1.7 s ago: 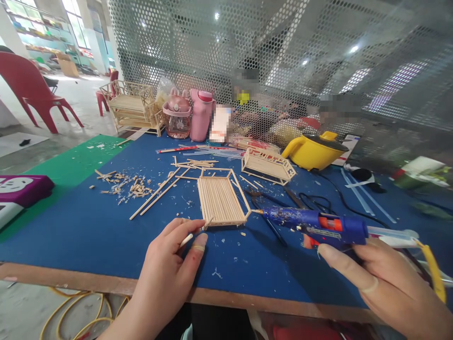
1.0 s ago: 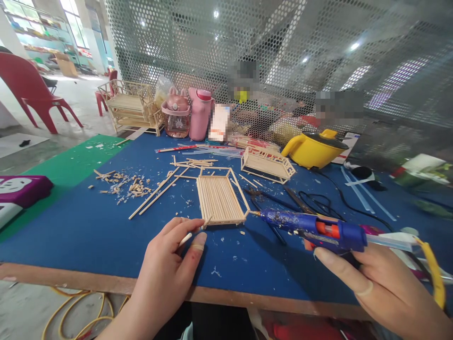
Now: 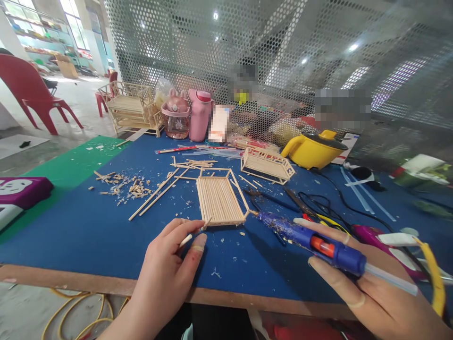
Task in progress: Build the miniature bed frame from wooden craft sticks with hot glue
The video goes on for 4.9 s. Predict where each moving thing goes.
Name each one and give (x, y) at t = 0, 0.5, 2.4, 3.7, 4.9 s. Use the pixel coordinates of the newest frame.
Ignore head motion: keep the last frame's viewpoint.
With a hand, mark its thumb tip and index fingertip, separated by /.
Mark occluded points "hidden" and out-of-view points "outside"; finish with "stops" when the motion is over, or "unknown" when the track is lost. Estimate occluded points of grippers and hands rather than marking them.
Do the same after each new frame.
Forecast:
blue hot glue gun: (316, 243) (315, 247) (279, 170) stops
short wooden craft stick: (194, 234) (194, 234) (215, 235) (230, 215) (234, 214)
left hand: (201, 236)/(206, 226) (201, 236)/(206, 227) (201, 239)/(204, 225) (212, 220)/(212, 209) (216, 219)/(217, 213)
right hand: (313, 256)/(301, 223) (311, 260)/(299, 227) (271, 205)/(260, 190) (254, 212)/(250, 216) (253, 215)/(251, 204)

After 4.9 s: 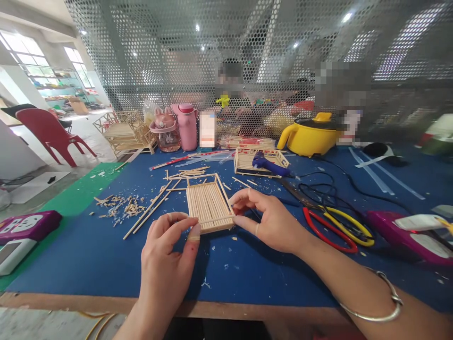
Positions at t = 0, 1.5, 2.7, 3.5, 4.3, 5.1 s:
miniature wooden bed frame: (209, 205) (212, 206) (216, 219) (216, 219) (216, 212) (213, 231)
short wooden craft stick: (215, 220) hidden hidden hidden hidden (218, 246)
left hand: (195, 228)/(198, 221) (181, 209)/(183, 191) (177, 237)/(176, 207) (190, 245)/(176, 209) (185, 228)/(186, 223) (182, 238)/(188, 223)
right hand: (236, 218)/(231, 207) (242, 205)/(243, 201) outside (264, 248)/(256, 223) (259, 207)/(246, 185) (252, 249)/(244, 232)

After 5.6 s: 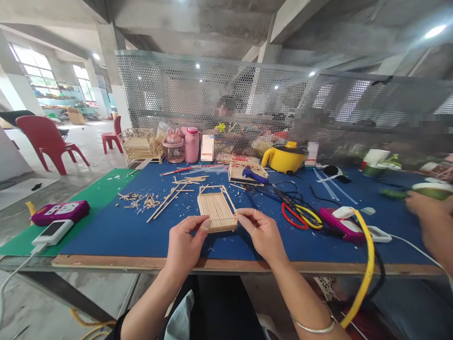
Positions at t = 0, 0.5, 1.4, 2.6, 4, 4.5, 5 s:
miniature wooden bed frame: (216, 210) (216, 209) (217, 209) (217, 210) (217, 211) (218, 202) (220, 201)
left hand: (206, 221)/(210, 219) (207, 220)/(210, 219) (208, 222)/(212, 219) (208, 224)/(211, 218) (193, 214)/(192, 217) (195, 203)/(197, 185) (202, 212)/(195, 182)
right hand: (238, 215)/(235, 213) (238, 217)/(235, 214) (238, 217)/(235, 215) (239, 217)/(235, 216) (247, 223)/(247, 213) (238, 210)/(239, 212) (237, 187)/(231, 182)

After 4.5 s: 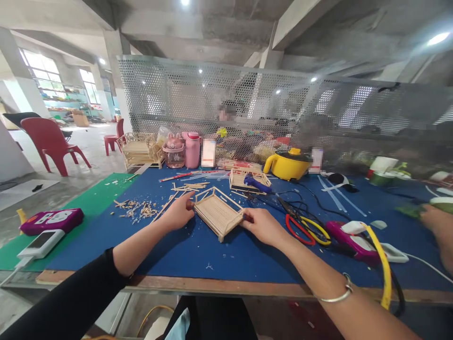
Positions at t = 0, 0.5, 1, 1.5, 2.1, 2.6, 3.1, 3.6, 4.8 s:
miniature wooden bed frame: (218, 213) (220, 211) (220, 211) (220, 211) (219, 211) (221, 211) (222, 209) (212, 188) (204, 170)
left hand: (194, 214)/(196, 194) (200, 225)/(194, 192) (223, 205)/(221, 207) (172, 145)/(162, 136) (206, 201)/(206, 199) (192, 210)/(197, 194) (211, 222)/(199, 183) (199, 190)/(196, 179) (187, 180)/(179, 162)
right hand: (239, 222)/(240, 225) (238, 197)/(232, 190) (254, 201)/(244, 195) (252, 212)/(238, 196) (240, 214)/(231, 197) (249, 195)/(246, 197) (240, 231)/(247, 229) (296, 192)/(284, 200) (184, 191)/(188, 180)

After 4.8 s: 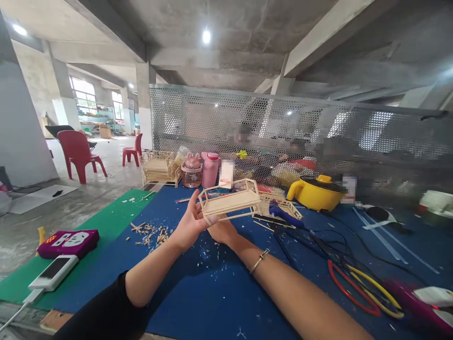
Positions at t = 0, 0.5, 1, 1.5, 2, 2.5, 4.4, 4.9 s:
miniature wooden bed frame: (230, 201) (244, 210) (227, 200) (234, 209) (255, 220) (272, 273) hidden (245, 237)
left hand: (216, 215)/(202, 189) (225, 223)/(208, 191) (213, 210)/(209, 194) (230, 230)/(200, 192) (247, 235)/(217, 195) (244, 317)/(243, 231) (225, 235)/(229, 232) (225, 235)/(231, 227)
right hand: (203, 218)/(206, 205) (212, 278)/(224, 246) (241, 230)/(243, 221) (235, 231)/(234, 224) (283, 240)/(278, 211) (300, 305)/(296, 280) unknown

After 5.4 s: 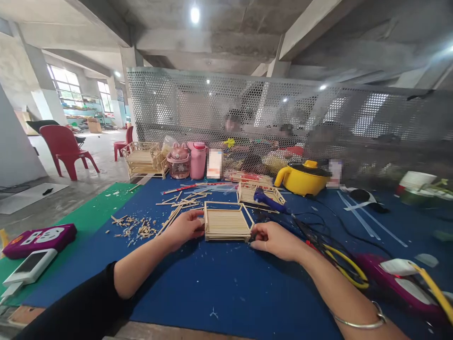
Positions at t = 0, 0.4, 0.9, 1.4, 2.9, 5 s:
left hand: (209, 224)/(212, 215) (201, 201)/(201, 198) (216, 208)/(218, 204) (211, 203)/(211, 210) (234, 248)/(235, 242) (203, 288)/(230, 245)
right hand: (254, 245)/(250, 243) (261, 218)/(272, 225) (278, 204)/(269, 211) (280, 210)/(273, 204) (363, 178)/(384, 181) unknown

